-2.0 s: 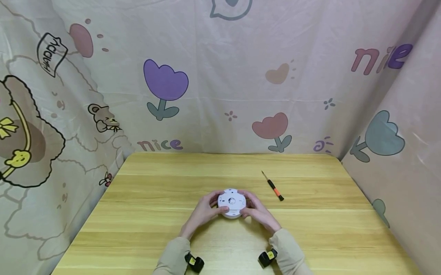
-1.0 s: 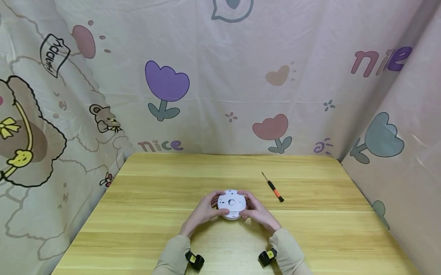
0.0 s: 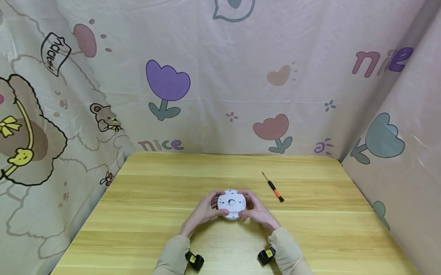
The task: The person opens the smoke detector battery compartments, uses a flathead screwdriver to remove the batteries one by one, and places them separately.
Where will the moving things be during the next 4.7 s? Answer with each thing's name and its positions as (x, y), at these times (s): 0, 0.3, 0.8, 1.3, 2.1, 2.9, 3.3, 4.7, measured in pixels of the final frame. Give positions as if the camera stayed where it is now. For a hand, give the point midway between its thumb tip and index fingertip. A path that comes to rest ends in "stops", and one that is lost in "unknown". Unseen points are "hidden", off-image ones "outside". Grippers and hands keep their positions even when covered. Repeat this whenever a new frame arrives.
white oval mounting plate: (232, 202) (231, 203) (231, 202) (232, 202) (235, 200) (246, 193) (253, 191) (254, 193)
right hand: (234, 206) (233, 206) (233, 206) (234, 206) (237, 204) (249, 199) (254, 196) (256, 200)

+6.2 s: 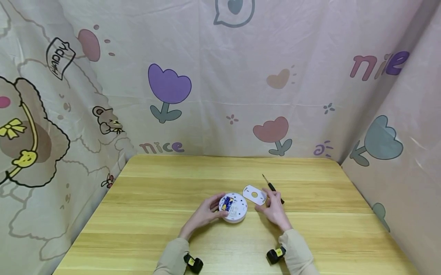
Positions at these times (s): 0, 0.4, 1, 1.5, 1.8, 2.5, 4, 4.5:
right hand: (257, 200) (252, 199) (240, 203) (238, 205) (237, 207) (235, 209) (261, 193) (275, 191)

